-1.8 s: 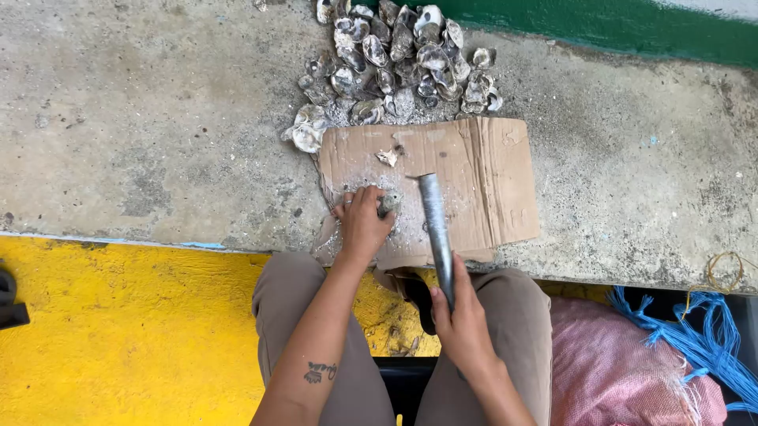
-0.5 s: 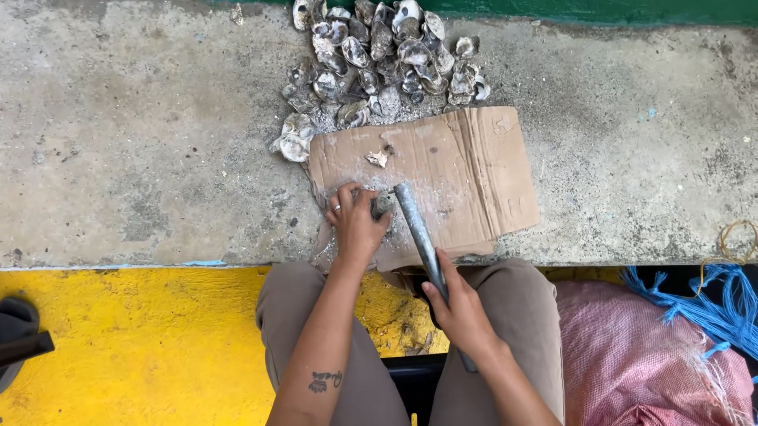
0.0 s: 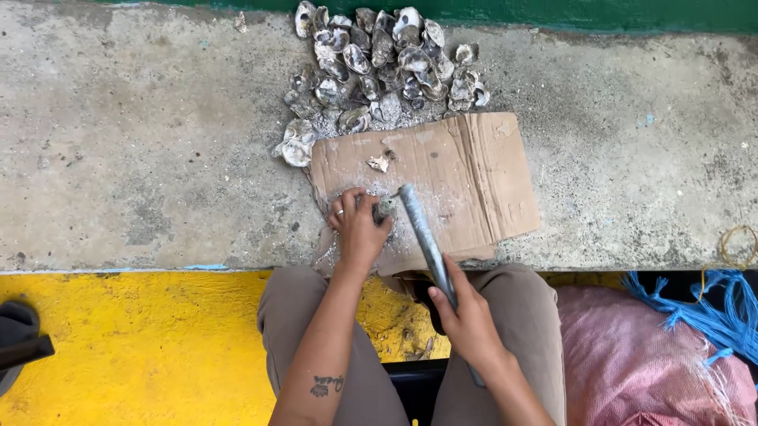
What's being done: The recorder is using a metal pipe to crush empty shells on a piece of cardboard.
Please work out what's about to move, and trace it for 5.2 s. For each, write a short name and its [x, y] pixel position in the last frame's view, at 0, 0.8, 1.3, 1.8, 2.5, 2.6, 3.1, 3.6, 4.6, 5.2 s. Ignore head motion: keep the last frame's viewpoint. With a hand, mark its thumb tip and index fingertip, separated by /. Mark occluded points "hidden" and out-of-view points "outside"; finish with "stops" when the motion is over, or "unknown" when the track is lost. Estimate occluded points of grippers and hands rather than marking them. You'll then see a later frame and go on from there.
metal pipe with spike: [436, 270] [431, 266] [439, 261] [449, 267] [435, 273] [442, 267] [440, 272] [441, 275] [463, 276] [445, 269]
dark gray oyster shell: [385, 208] [382, 206] [383, 208] [383, 203] [382, 204] [383, 204] [382, 203] [383, 204] outside outside
left hand: [392, 222]/[376, 200] [391, 220]/[377, 200] [391, 221]/[375, 201] [389, 220]/[375, 197] [389, 219]/[374, 198] [388, 219]/[374, 198] [389, 220]/[374, 198] [390, 220]/[374, 198] [24, 184]/outside [394, 97]/[403, 75]
right hand: [433, 289]/[447, 256] [430, 290]/[444, 256] [435, 289]/[454, 252] [441, 289]/[459, 255] [428, 288]/[442, 256] [433, 286]/[450, 253] [431, 289]/[447, 255] [433, 289]/[449, 256] [453, 286]/[474, 258] [432, 286]/[457, 253]

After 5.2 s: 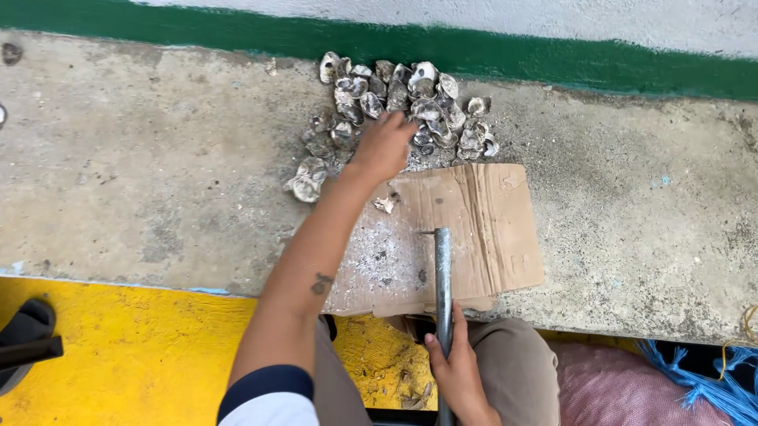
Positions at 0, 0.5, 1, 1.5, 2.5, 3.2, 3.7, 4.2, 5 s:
metal pipe with spike: [444, 319] [441, 308] [438, 324] [452, 330] [422, 337] [441, 324] [435, 325] [418, 332] [421, 333]
gray and white oyster shell: [426, 110] [402, 170] [376, 238] [360, 257] [377, 251] stops
left hand: [404, 149]/[414, 130] [441, 139]/[444, 117] [380, 241]/[384, 224] [372, 266]/[363, 243] [375, 263]/[372, 244] [378, 261]/[374, 244] [379, 261]/[380, 244] stops
right hand: [429, 337]/[457, 304] [429, 327]/[452, 297] [426, 336]/[450, 300] [436, 341]/[461, 304] [413, 353]/[434, 314] [432, 350]/[456, 314] [425, 345]/[449, 307] [412, 346]/[430, 310] [414, 347]/[431, 312]

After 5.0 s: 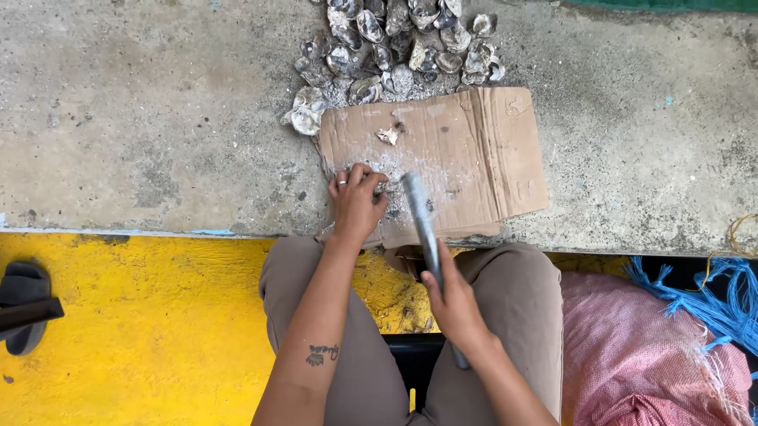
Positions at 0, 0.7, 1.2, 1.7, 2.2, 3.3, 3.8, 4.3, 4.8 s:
metal pipe with spike: [432, 260] [453, 251] [434, 260] [434, 260] [440, 258] [442, 255] [433, 265] stops
right hand: [424, 274]/[442, 239] [443, 276]/[468, 241] [426, 273]/[444, 240] [427, 272]/[442, 238] [433, 272]/[450, 236] [431, 273]/[455, 239] [423, 273]/[441, 240] [423, 273]/[440, 237] [429, 274]/[447, 240]

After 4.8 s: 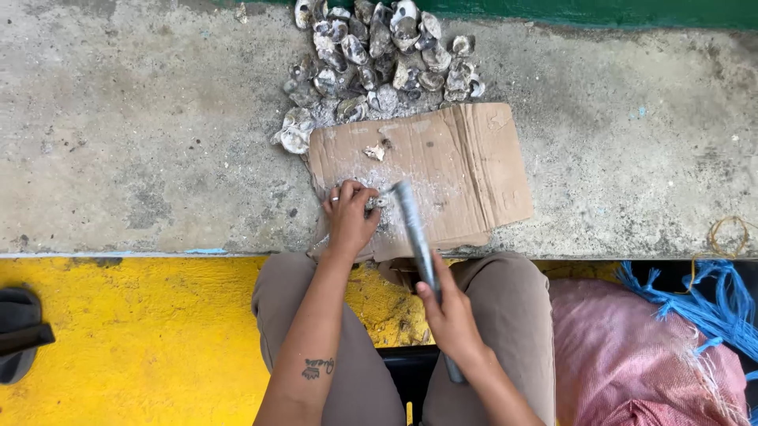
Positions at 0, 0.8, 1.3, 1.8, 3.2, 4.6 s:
metal pipe with spike: [426, 272] [422, 271] [428, 271] [435, 266] [442, 273] [425, 276]
right hand: [420, 285]/[436, 251] [415, 282]/[429, 249] [423, 285]/[438, 253] [429, 288]/[448, 257] [437, 274]/[449, 249] [416, 282]/[432, 251]

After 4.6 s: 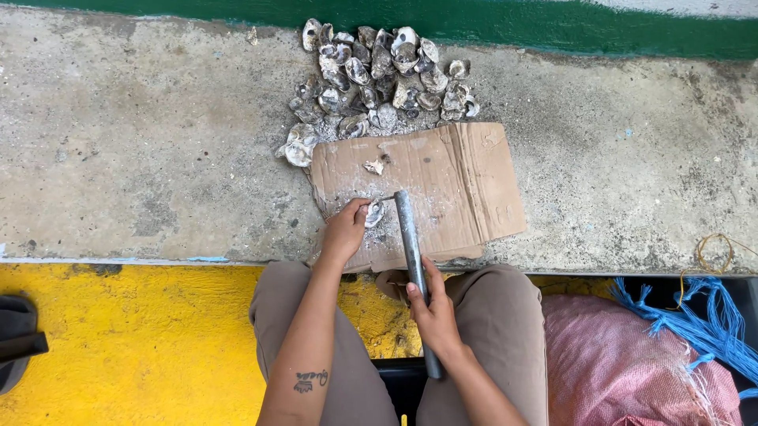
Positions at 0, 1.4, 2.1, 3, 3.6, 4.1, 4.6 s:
gray and white oyster shell: [374, 214] [373, 211] [378, 211] outside stops
rough gray oyster shell: hidden hidden hidden hidden hidden [380, 81] [415, 130]
left hand: [364, 208]/[368, 201] [363, 205]/[365, 200] [370, 207]/[364, 207] outside [338, 127]/[332, 114] [398, 94]/[391, 85] [400, 141]/[405, 136]
right hand: [408, 286]/[423, 257] [405, 287]/[419, 257] [411, 290]/[425, 261] [424, 283]/[442, 256] [416, 286]/[433, 259] [413, 291]/[430, 268] [410, 284]/[426, 256]

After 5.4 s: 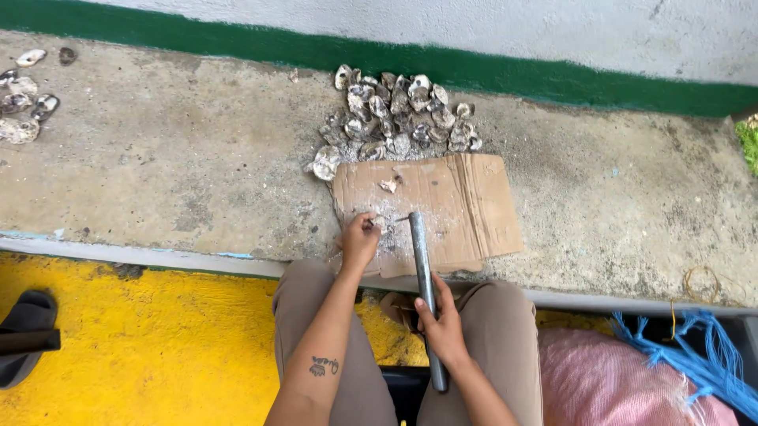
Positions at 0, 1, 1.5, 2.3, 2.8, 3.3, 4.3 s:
metal pipe with spike: [426, 298] [432, 281] [425, 279] [424, 278] [428, 270] [437, 265] [425, 279]
right hand: [417, 302]/[432, 274] [423, 286]/[438, 258] [419, 286]/[429, 258] [420, 286]/[430, 258] [424, 283]/[435, 254] [432, 283]/[448, 256] [420, 288]/[433, 257]

